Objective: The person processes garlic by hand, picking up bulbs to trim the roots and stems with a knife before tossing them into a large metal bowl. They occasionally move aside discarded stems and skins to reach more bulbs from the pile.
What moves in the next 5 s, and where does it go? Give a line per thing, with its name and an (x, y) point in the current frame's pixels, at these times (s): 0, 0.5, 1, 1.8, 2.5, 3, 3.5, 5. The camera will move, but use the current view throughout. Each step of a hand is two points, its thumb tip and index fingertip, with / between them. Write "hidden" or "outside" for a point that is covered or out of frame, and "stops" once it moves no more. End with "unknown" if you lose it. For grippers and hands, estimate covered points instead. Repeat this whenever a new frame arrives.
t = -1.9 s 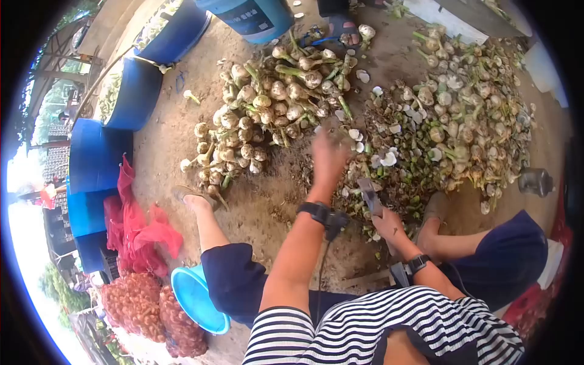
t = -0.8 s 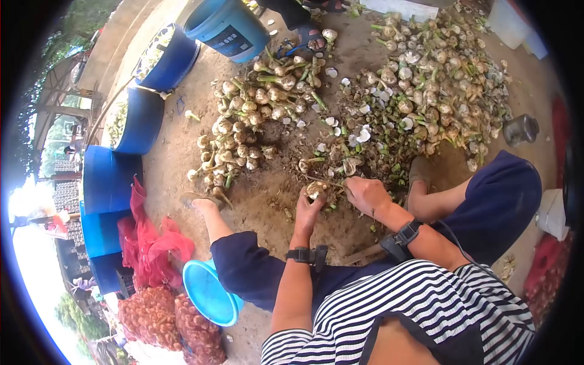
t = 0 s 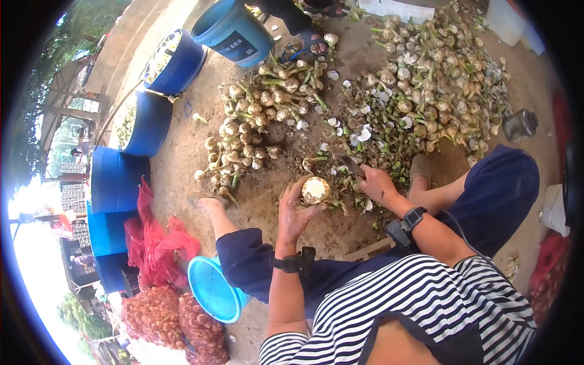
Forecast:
knife: (351, 165) (361, 167) (358, 164) (349, 149) (314, 191) (316, 203) (336, 170) (344, 155)
garlic bulb with stem: (316, 191) (325, 168) hidden hidden hidden hidden hidden hidden
garlic bulb with stem: (307, 164) (307, 164) (300, 161) (319, 158) (308, 193) (315, 197) (309, 191) hidden
left hand: (327, 204)/(307, 177) (334, 168)/(323, 155) (309, 155)/(295, 164) (323, 167)/(313, 150) (316, 197)/(313, 189) (324, 201)/(322, 195) (319, 195)/(308, 178) (317, 157)/(314, 157)
right hand: (361, 178)/(362, 175) (367, 181)/(371, 180) (364, 178)/(367, 178) (354, 167)/(359, 162) (337, 196)/(334, 189) (337, 201)/(336, 194) (348, 181)/(351, 177) (351, 172)/(354, 167)

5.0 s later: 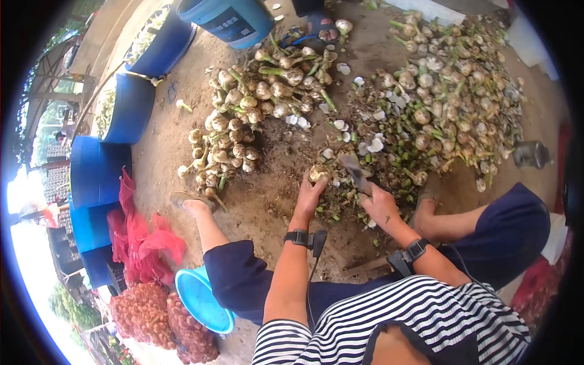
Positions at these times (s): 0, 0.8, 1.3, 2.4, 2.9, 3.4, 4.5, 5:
knife: (356, 173) (360, 195) (363, 190) (352, 179) (329, 227) (352, 191) (362, 181) (347, 174)
garlic bulb with stem: (319, 173) (327, 225) (321, 203) hidden hidden hidden hidden hidden
garlic bulb with stem: hidden hidden hidden (301, 181) (327, 223) (317, 226) hidden hidden
garlic bulb with stem: hidden hidden hidden hidden hidden hidden (252, 153) (317, 181)
left hand: (326, 175)/(319, 170) (336, 238)/(318, 211) (329, 202)/(321, 183) (306, 185)/(295, 176) (345, 230)/(336, 217) (329, 232)/(317, 212) (261, 159)/(249, 148) (324, 184)/(312, 173)
right hand: (363, 195)/(366, 188) (370, 210)/(373, 205) (369, 208)/(374, 204) (355, 200)/(358, 193) (351, 227)/(351, 223) (364, 208)/(366, 201) (365, 200)/(368, 197) (357, 197)/(360, 189)

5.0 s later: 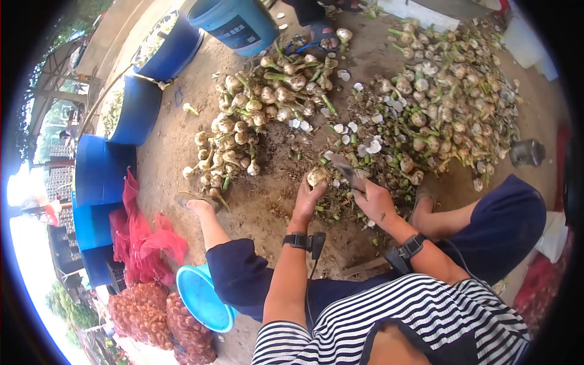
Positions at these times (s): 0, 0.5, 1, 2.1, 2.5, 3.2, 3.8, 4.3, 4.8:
knife: (346, 171) (365, 185) (343, 188) (355, 180) (329, 198) (343, 180) (359, 190) (358, 186) (338, 181)
garlic bulb with stem: (318, 178) (346, 222) (312, 212) hidden hidden hidden hidden hidden hidden
garlic bulb with stem: hidden hidden hidden hidden (325, 194) (310, 214) hidden hidden hidden
garlic bulb with stem: hidden hidden hidden hidden hidden hidden hidden (243, 154) (322, 185)
left hand: (324, 180)/(313, 171) (362, 231)/(353, 209) (316, 214)/(311, 203) (297, 175)/(288, 174) (333, 200)/(330, 194) (319, 217)/(310, 204) (358, 161)/(335, 126) (250, 153)/(238, 155) (327, 188)/(325, 180)
right hand: (355, 193)/(358, 185) (370, 200)/(372, 195) (358, 205)/(362, 199) (357, 198)/(360, 194) (348, 206)/(348, 199) (357, 200)/(360, 193) (363, 204)/(367, 200) (359, 203)/(363, 201) (349, 195)/(352, 189)

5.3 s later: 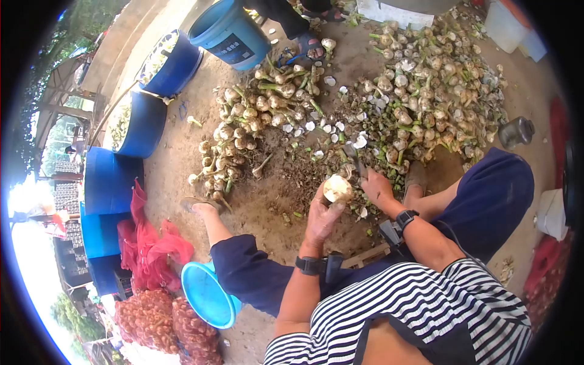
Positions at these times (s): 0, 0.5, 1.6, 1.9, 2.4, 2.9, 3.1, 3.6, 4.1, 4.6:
knife: (357, 162) (323, 169) (345, 167) (327, 168) (349, 169) (351, 179) (349, 179) (342, 179) (336, 172) (301, 204)
garlic bulb with stem: (337, 189) (303, 192) hidden hidden hidden hidden hidden hidden hidden hidden
garlic bulb with stem: (257, 172) (257, 172) (284, 147) (308, 164) (324, 198) (293, 186) (342, 140) hidden hidden hidden
garlic bulb with stem: hidden hidden hidden hidden hidden hidden hidden hidden (280, 172) (307, 199)
left hand: (347, 202)/(340, 179) (309, 191)/(303, 188) (294, 160)/(287, 151) (321, 174)/(319, 172) (333, 204)/(321, 186) (308, 182)/(303, 174) (361, 163)/(341, 124) (226, 165)/(212, 162) (285, 176)/(277, 168) (316, 204)/(308, 195)
right hand: (364, 179)/(368, 177) (339, 178)/(339, 173) (347, 182)/(349, 180) (337, 179)/(337, 173) (356, 182)/(359, 179) (354, 193)/(360, 191) (346, 195)/(349, 190) (345, 194)/(348, 192) (340, 188)/(342, 184) (326, 203)/(324, 198)

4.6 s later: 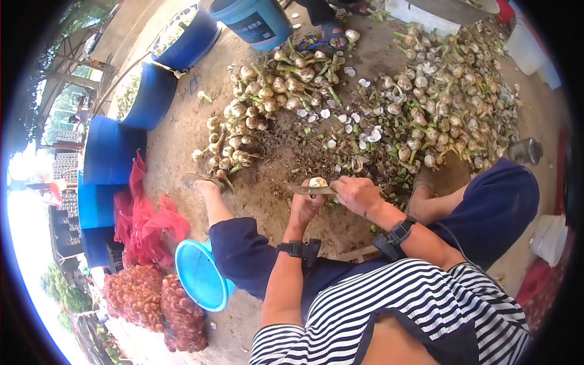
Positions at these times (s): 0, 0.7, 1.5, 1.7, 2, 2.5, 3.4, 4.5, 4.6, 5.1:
knife: (312, 190) (333, 161) (347, 169) (353, 172) (349, 168) (317, 177) (348, 166) (355, 173) (357, 173) (337, 157)
garlic bulb with stem: (318, 185) (306, 194) hidden hidden hidden hidden hidden hidden hidden hidden
garlic bulb with stem: hidden hidden hidden (242, 157) (275, 160) (316, 175) (308, 193) hidden hidden hidden
garlic bulb with stem: hidden hidden hidden hidden (244, 154) (244, 154) (244, 154) (244, 153) (245, 153) (311, 156)
left hand: (327, 192)/(319, 182) (314, 192)/(305, 181) (267, 149)/(244, 141) (252, 164)/(236, 152) (280, 166)/(268, 152) (323, 183)/(321, 174) (316, 206)/(302, 181) (251, 149)/(236, 159) (253, 151)/(239, 155) (317, 161)/(311, 153)
right hand: (338, 192)/(337, 187) (347, 179)/(348, 174) (350, 184)/(353, 181) (354, 186)/(357, 184) (350, 181)/(353, 179) (339, 184)/(339, 178) (356, 178)/(358, 174) (357, 188)/(358, 188) (358, 187)/(360, 187) (346, 173)/(349, 168)

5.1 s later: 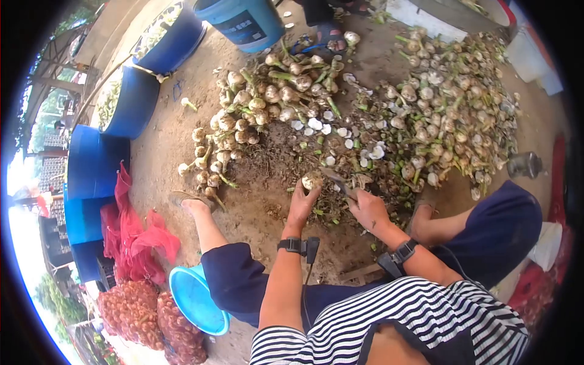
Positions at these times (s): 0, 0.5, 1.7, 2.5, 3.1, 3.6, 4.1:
knife: (341, 182) (349, 203) (351, 191) (347, 187) (328, 222) (367, 190) (366, 198)
garlic bulb with stem: (311, 181) (340, 225) hidden hidden hidden hidden hidden
large garlic bulb with stem: hidden hidden hidden (284, 177) (329, 212) (348, 232) (317, 229)
left hand: (319, 188)/(311, 176) (356, 232)/(350, 218) (271, 162)/(247, 152) (280, 186)/(272, 172) (335, 218)/(336, 220) (358, 252)/(343, 216) (311, 229)/(315, 215)
right hand: (351, 200)/(353, 195) (363, 207)/(365, 204) (356, 207)/(357, 204) (350, 205)/(352, 201) (352, 224)/(351, 217) (373, 203)/(374, 196) (372, 208)/(375, 206)

